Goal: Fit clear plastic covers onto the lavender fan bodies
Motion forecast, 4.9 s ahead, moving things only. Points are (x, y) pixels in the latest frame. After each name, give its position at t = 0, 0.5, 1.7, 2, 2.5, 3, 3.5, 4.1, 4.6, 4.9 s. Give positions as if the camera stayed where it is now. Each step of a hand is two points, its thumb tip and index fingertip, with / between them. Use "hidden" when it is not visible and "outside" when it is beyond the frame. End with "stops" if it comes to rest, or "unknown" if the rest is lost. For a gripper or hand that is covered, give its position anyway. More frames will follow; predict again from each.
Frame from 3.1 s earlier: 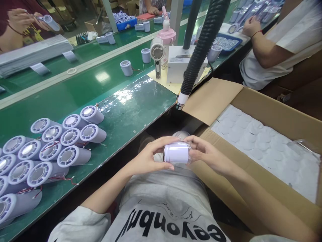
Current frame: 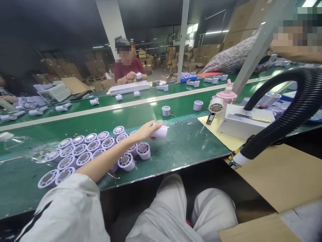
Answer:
lavender fan body: (159, 131) (200, 192) (220, 206) (219, 210) (219, 215) (232, 174) (235, 201) (239, 226) (234, 225) (231, 187)
clear plastic cover: hidden (238, 208) (230, 214) (231, 219) (230, 222) (234, 182) (239, 207) (246, 232) (241, 232) (231, 192)
left hand: (162, 126)/(160, 131) (202, 177)/(205, 185) (221, 222)/(221, 191) (218, 225)/(221, 193) (213, 238)/(224, 200) (231, 175)/(228, 163) (225, 216)/(232, 186) outside/(245, 211) outside/(237, 202) (231, 191)/(230, 169)

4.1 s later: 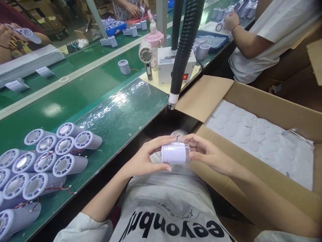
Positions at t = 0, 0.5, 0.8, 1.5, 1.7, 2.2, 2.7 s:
lavender fan body: (174, 153) (172, 154) (171, 128) (171, 123) (174, 138) (175, 155) (175, 155)
clear plastic cover: (180, 153) (178, 155) (175, 130) (175, 125) (179, 139) (180, 155) (180, 156)
left hand: (171, 174)/(177, 140) (169, 172)/(173, 136) (171, 130)/(170, 114) (169, 131)/(167, 115) (168, 156)/(170, 126) (171, 177)/(178, 142) (174, 174)/(178, 144)
right hand: (185, 153)/(181, 144) (184, 141)/(180, 150) (180, 124)/(170, 128) (177, 117)/(172, 125) (182, 136)/(180, 134) (183, 140)/(183, 154) (186, 139)/(177, 165)

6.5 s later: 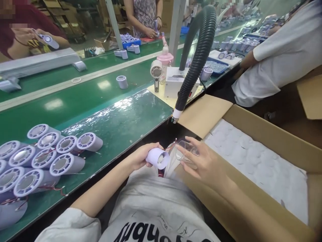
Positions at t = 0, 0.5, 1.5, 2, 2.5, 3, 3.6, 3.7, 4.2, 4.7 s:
lavender fan body: hidden (163, 157) (162, 168) (169, 161) (170, 161) (172, 165) (173, 164) (173, 165) (173, 168) (171, 163)
clear plastic cover: (185, 152) (177, 152) (176, 152) (176, 160) (178, 162) (180, 165) (179, 166) (178, 166) (179, 169) (177, 164)
right hand: (183, 158)/(173, 147) (175, 157)/(173, 156) (173, 163)/(169, 152) (179, 154)/(180, 165) (179, 175)/(176, 159) (181, 175)/(179, 158) (183, 161)/(178, 158) (183, 158)/(179, 161) (181, 151)/(174, 173) (184, 180)/(183, 150)

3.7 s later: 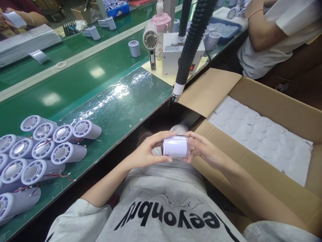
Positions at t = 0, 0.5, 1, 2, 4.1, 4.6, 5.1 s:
lavender fan body: (175, 147) (176, 149) (173, 145) (180, 151) (109, 59) hidden hidden
clear plastic cover: (181, 147) (182, 150) (179, 146) (184, 152) (110, 61) hidden hidden
thin clear plastic wrap: hidden hidden hidden hidden (249, 136) (250, 136) (238, 134)
left hand: (172, 164)/(178, 133) (172, 167)/(179, 138) (172, 158)/(174, 133) (178, 170)/(182, 135) unknown
right hand: (185, 138)/(181, 142) (183, 131)/(177, 153) (187, 159)/(185, 129) (195, 168)/(183, 138) unknown

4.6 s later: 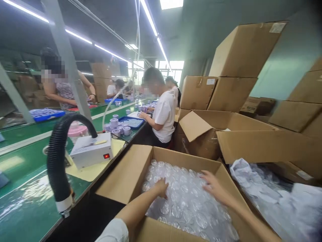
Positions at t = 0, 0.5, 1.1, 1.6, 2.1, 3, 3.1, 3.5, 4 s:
thin clear plastic wrap: (184, 200) (180, 198) (179, 201) (177, 200) (175, 199) (176, 198) (177, 201) stops
left hand: (174, 195)/(173, 183) (170, 192)/(169, 188) (172, 183)/(171, 181) (170, 174)/(171, 174) (161, 164)/(163, 164) (170, 171)/(170, 171) (176, 182)/(173, 177) (181, 187)/(179, 188) (173, 179)/(172, 179)
right hand: (193, 185)/(191, 175) (179, 200)/(179, 193) (173, 191)/(173, 188) (175, 186)/(176, 183) (174, 187)/(175, 184) (184, 191)/(184, 189) (182, 186)/(183, 185) (180, 182)/(180, 182) (195, 197)/(195, 194)

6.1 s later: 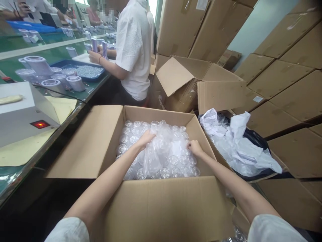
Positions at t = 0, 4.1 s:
thin clear plastic wrap: (158, 149) (152, 150)
right hand: (183, 144)/(184, 143) (151, 129)/(154, 131)

